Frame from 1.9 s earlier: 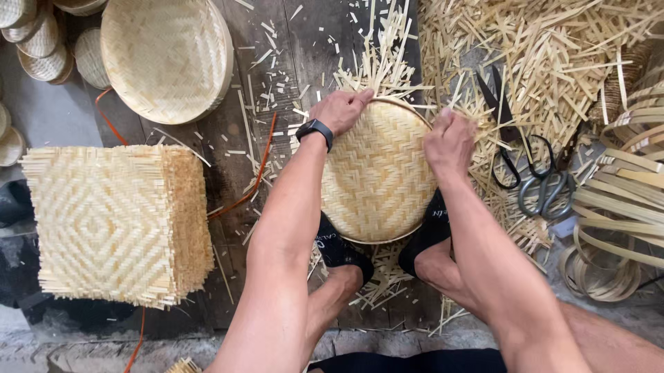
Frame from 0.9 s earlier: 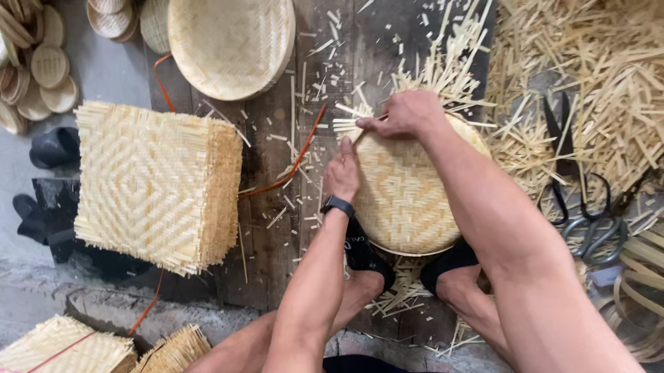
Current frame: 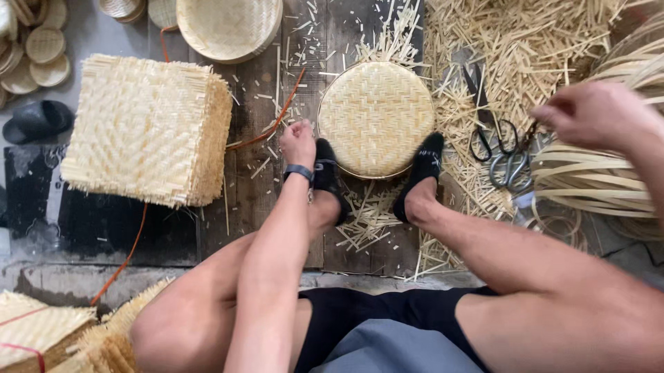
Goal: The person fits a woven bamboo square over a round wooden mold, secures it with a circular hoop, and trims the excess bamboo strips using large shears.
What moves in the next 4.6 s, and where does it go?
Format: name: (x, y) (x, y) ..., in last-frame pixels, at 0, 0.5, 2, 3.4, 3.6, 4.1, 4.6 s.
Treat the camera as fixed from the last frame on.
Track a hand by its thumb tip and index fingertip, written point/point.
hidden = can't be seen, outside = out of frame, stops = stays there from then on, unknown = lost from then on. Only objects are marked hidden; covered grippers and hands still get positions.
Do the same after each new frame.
round woven bamboo tray: (376, 119) (402, 147) (393, 149) (389, 158) stops
large black shears: (485, 116) (485, 116) (501, 177) (465, 151) (465, 147) (456, 141) (453, 138)
left hand: (306, 120)/(302, 125) (337, 126)/(339, 129) (430, 158)/(410, 122) (407, 188)/(422, 150) (407, 190)/(426, 156) (431, 170)/(396, 141) (419, 189)/(400, 145)
right hand: (531, 118)/(551, 117) (455, 145)/(461, 152) (486, 198)/(492, 194) (482, 153)/(488, 156) (480, 167)/(495, 159) (470, 157)/(486, 151) (467, 152)/(485, 142)

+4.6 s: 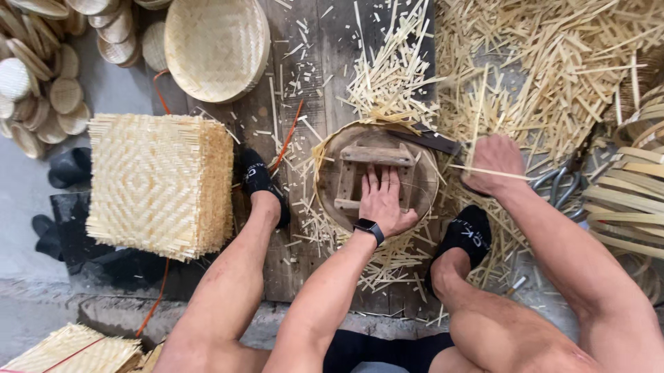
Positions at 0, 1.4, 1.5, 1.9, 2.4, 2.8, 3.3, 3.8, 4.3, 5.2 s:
left hand: (414, 212)/(389, 165) (417, 186)/(372, 154) (416, 189)/(372, 152) (405, 206)/(385, 157) (394, 217)/(391, 166) (381, 223)/(399, 178) (394, 200)/(360, 165) (405, 207)/(381, 167) (398, 220)/(388, 173) (377, 230)/(397, 188)
right hand: (467, 165)/(487, 152) (462, 169)/(491, 161) (454, 166)/(481, 157) (469, 175)/(488, 163) (460, 169)/(482, 158) (472, 163)/(490, 163) (477, 166)/(495, 162) (474, 167)/(485, 168) (477, 158)/(488, 159) (467, 166)/(484, 165)

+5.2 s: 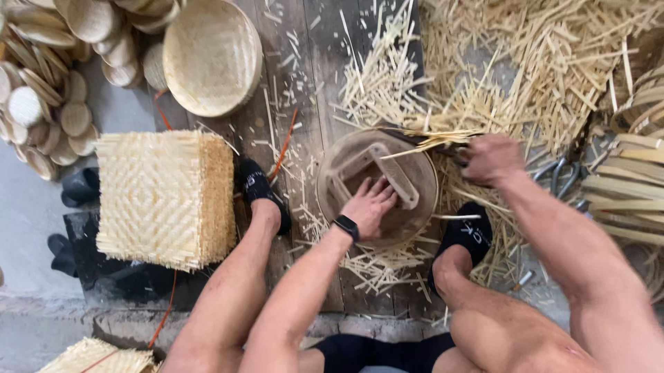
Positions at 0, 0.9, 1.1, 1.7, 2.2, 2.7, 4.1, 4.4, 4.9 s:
round woven bamboo tray: (378, 188) (381, 187) (381, 186) (380, 188) (379, 193) (386, 189) (379, 157) (387, 135) (323, 157)
round wooden mold: (378, 188) (381, 187) (381, 187) (381, 187) (379, 193) (386, 189) (384, 154) (402, 153) (454, 207)
large black shears: (453, 150) (518, 85) (517, 107) stops
left hand: (379, 232)/(396, 190) (391, 181)/(386, 189) (390, 124)/(387, 122) (403, 129)/(396, 130) (330, 165)/(327, 165) (330, 204)/(330, 209) (350, 191)/(338, 195) (359, 184)/(351, 161) (267, 188)/(278, 180)
right hand: (467, 164)/(485, 162) (525, 124)/(562, 115) (501, 156)/(545, 117) (431, 173)/(438, 174) (430, 201)/(436, 198) (437, 198)/(444, 196) (396, 176)/(411, 148) (390, 168)/(400, 141) (508, 194)/(472, 180)

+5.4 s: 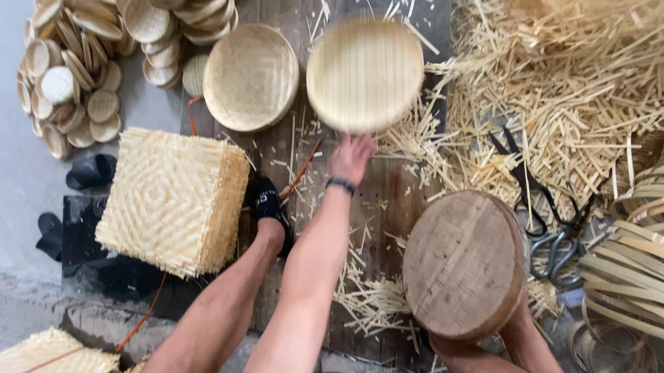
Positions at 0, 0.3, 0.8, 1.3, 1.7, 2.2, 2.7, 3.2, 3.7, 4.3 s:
round woven bamboo tray: (364, 75) outside stops
round wooden mold: (465, 264) (442, 231) (413, 217) (377, 202) (377, 202) (377, 202) (377, 202) (377, 202) hidden hidden
woven bamboo square: (162, 201) (162, 201) (155, 197) (164, 208) (81, 179) (396, 215) (393, 202) (425, 209) (395, 195) (381, 191)
left hand: (345, 132)/(355, 132) (367, 171)/(363, 151) (223, 225)/(177, 209) (202, 263)/(200, 258) (65, 240)/(70, 247) (371, 281)/(377, 264) (334, 207)/(325, 206) (403, 269)/(404, 258) (336, 201)/(324, 198) (332, 199)/(306, 183)
right hand: (512, 253)/(484, 241) (482, 219)/(458, 208) (458, 239)/(448, 219) (438, 247)/(435, 255) (440, 246)/(434, 252) (462, 231)/(464, 228) (428, 232)/(461, 206) (393, 248)/(396, 213) (386, 244)/(389, 207) outside

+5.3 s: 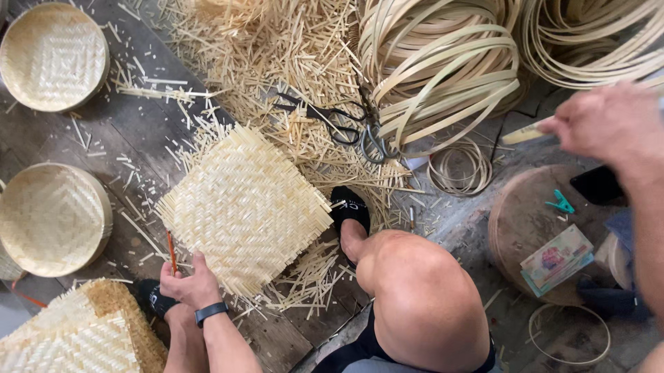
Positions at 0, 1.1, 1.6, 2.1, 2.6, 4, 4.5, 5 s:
thin bamboo hoop: (539, 130) (301, 226) (302, 243) (189, 191) (244, 220) (219, 200) (254, 227) (224, 199)
left hand: (198, 255)/(165, 265) (149, 238)/(218, 216) (153, 228)/(216, 249) (102, 263)/(129, 260) (140, 237)/(169, 241) (127, 255)/(158, 264) (149, 227)/(165, 249) (148, 256)/(178, 256)
right hand: (544, 130)/(569, 127) (223, 195)/(241, 164) (225, 236)/(240, 202) (244, 106)/(225, 103) (223, 135)/(215, 117) (250, 98)/(258, 131) (260, 133)/(290, 151) (255, 119)/(259, 144)

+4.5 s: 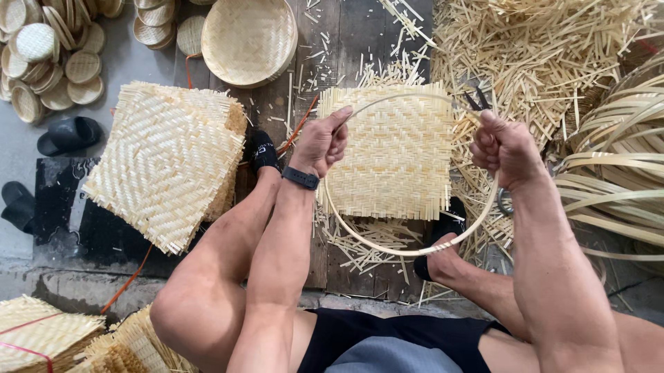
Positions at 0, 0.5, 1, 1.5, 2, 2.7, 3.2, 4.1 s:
thin bamboo hoop: (411, 173) (405, 135) (406, 127) (391, 108) (379, 140) (382, 145) (383, 160) (384, 160)
left hand: (347, 108)/(340, 131) (311, 128)/(329, 146) (304, 123)/(317, 146) (294, 123)/(312, 134) (321, 150)/(318, 139) (325, 155)/(319, 147) (328, 164)/(323, 160) (368, 110)/(372, 107)
right hand: (486, 111)/(495, 143) (498, 97)/(478, 118) (516, 92)/(484, 120) (483, 110)/(458, 124) (435, 146)/(436, 136) (438, 148)/(440, 143) (438, 162)/(444, 157) (347, 219)/(347, 182)

